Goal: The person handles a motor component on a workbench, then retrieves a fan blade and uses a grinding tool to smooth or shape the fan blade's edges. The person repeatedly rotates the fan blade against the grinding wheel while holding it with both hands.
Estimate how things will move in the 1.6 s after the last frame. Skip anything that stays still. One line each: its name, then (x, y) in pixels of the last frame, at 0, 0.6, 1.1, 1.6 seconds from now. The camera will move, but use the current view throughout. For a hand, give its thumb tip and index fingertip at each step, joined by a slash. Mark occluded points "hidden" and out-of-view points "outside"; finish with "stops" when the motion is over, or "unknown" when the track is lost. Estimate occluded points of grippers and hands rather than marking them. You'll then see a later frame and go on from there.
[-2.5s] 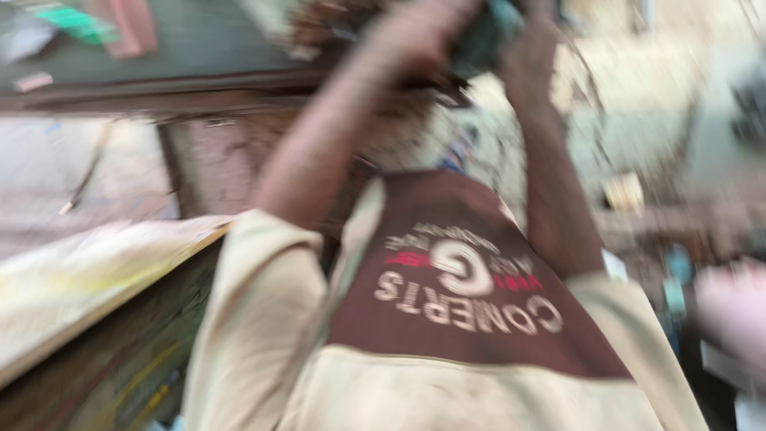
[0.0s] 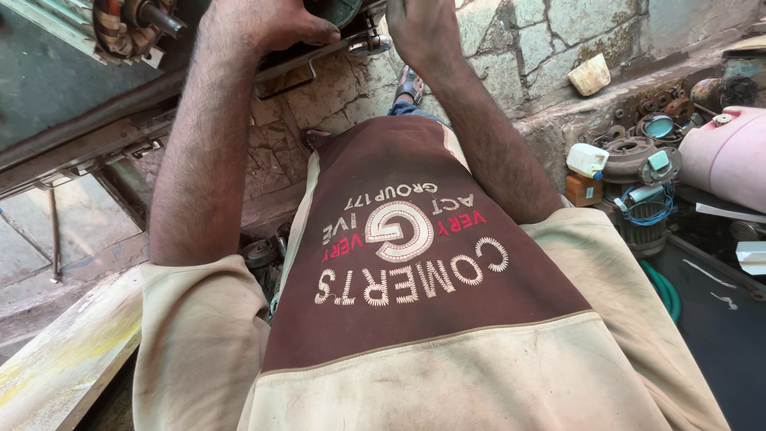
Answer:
round green motor end cover: (329, 10) outside outside outside
small flat metal file: hidden hidden (500, 15) outside
right hand: outside/(393, 9) (379, 6)/(386, 18) (507, 13)/outside (496, 6)/outside

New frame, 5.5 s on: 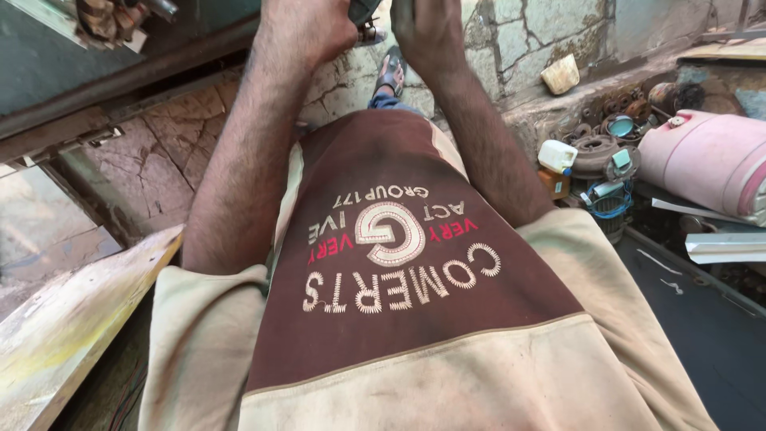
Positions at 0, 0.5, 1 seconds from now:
round green motor end cover: hidden (361, 2) outside
small flat metal file: hidden (397, 10) (418, 22)

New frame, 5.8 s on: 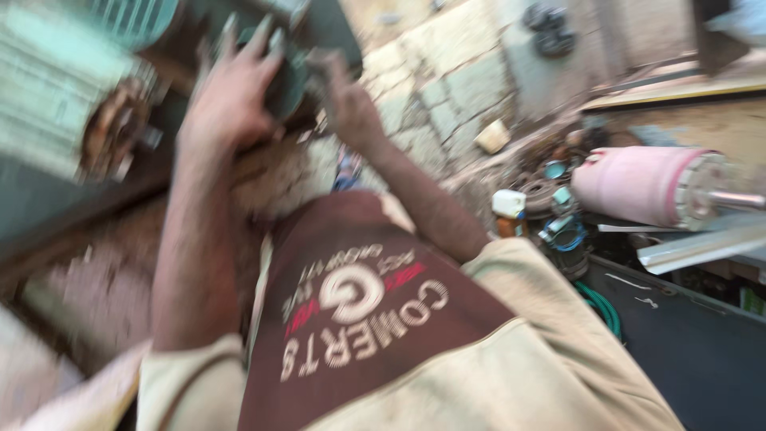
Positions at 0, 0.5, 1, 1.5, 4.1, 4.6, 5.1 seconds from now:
round green motor end cover: (273, 81) (269, 82) (273, 77) (277, 73) (288, 72) (292, 82) (296, 95)
small flat metal file: hidden hidden hidden hidden (320, 50) (321, 72) (338, 91)
left hand: (275, 143)/(277, 39) (283, 146)/(273, 40) (291, 136)/(263, 32) (296, 131)/(260, 32) (288, 128)/(277, 63) (284, 131)/(279, 68) unknown
right hand: (316, 74)/(320, 45) (314, 68)/(311, 48) (312, 63)/(306, 44) (313, 55)/(309, 33) (329, 48)/(325, 37) (319, 75)/(320, 58) (345, 103)/(343, 82)

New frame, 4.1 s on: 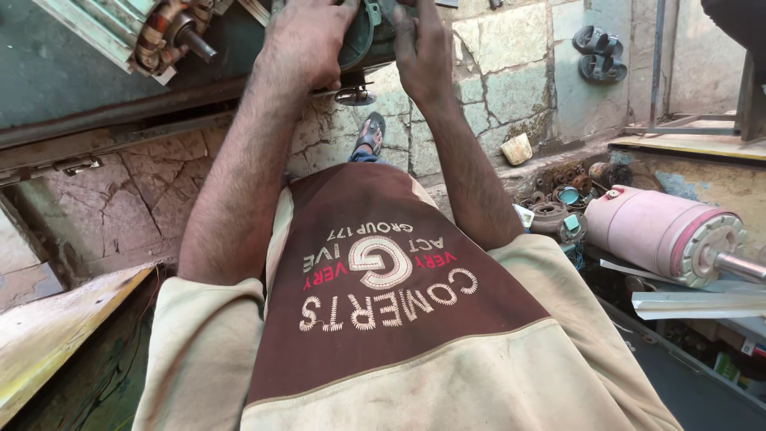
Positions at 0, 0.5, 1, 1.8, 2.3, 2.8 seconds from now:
round green motor end cover: (352, 26) (353, 38) (363, 50) (402, 101) (334, 59) (333, 62)
small flat metal file: (390, 12) (385, 35) (398, 59) (465, 70) (392, 60) (373, 66)
right hand: (400, 12)/(397, 0) (383, 37)/(388, 20) (401, 73)/(404, 51) (467, 79)/(472, 56) (399, 76)/(403, 53) (378, 72)/(379, 55)

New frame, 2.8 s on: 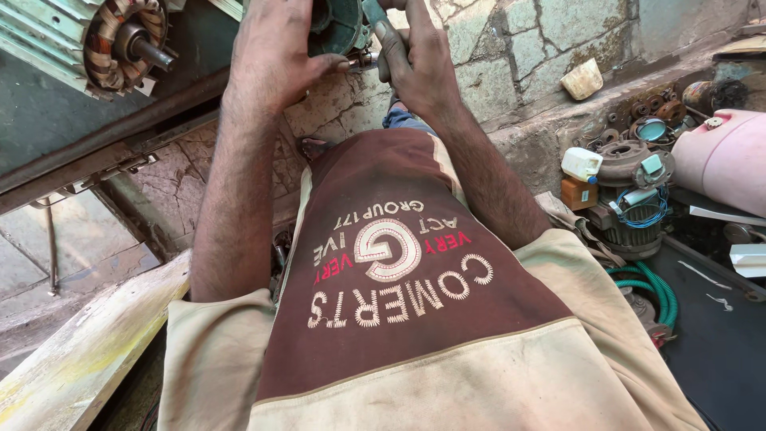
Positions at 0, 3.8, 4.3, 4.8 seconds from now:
right hand: (381, 22)/outside outside (387, 0)/outside (382, 3)/outside

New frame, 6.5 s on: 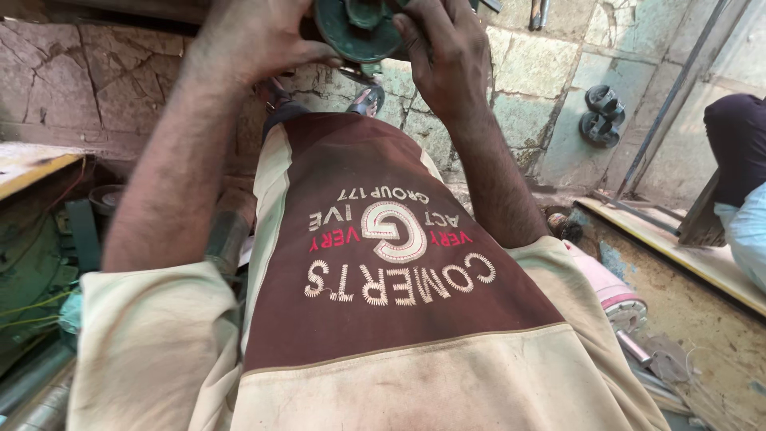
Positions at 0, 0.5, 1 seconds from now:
round green motor end cover: (363, 19) (371, 20) (379, 21)

